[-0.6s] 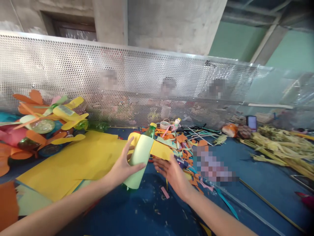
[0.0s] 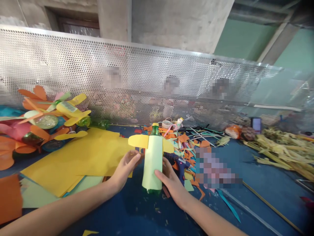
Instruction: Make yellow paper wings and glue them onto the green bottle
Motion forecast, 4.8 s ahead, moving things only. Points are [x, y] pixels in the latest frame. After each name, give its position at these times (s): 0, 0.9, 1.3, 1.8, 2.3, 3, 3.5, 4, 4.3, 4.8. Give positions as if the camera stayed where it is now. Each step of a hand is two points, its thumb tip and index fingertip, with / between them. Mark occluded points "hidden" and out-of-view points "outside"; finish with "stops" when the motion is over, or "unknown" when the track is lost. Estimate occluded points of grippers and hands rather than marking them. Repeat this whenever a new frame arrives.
green bottle wrapped in pale green paper with yellow wings: [154, 158] [142, 156] [141, 158] [154, 148] [152, 150] [141, 154] [129, 132] stops
left hand: [140, 154]/[141, 154] [143, 161]/[142, 148] [138, 157]/[145, 154] [129, 141]/[134, 145] [135, 147]/[131, 144] [124, 139]/[126, 136] [118, 128]/[114, 129] [132, 158]/[131, 152] [133, 177]/[136, 163] [129, 171]/[133, 170]
right hand: [157, 169]/[157, 156] [153, 175]/[159, 157] [155, 175]/[158, 160] [172, 163]/[170, 151] [168, 162]/[171, 151] [163, 164]/[167, 153] [154, 175]/[154, 163] [152, 180]/[149, 173] [152, 182]/[148, 175] [152, 183]/[147, 176]

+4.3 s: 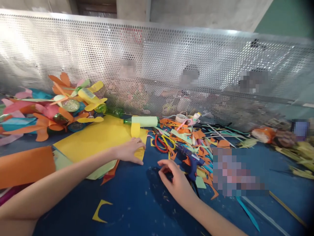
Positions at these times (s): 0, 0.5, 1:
left hand: [144, 164]/[147, 152] [141, 158]/[144, 158] [165, 122]/[166, 114]

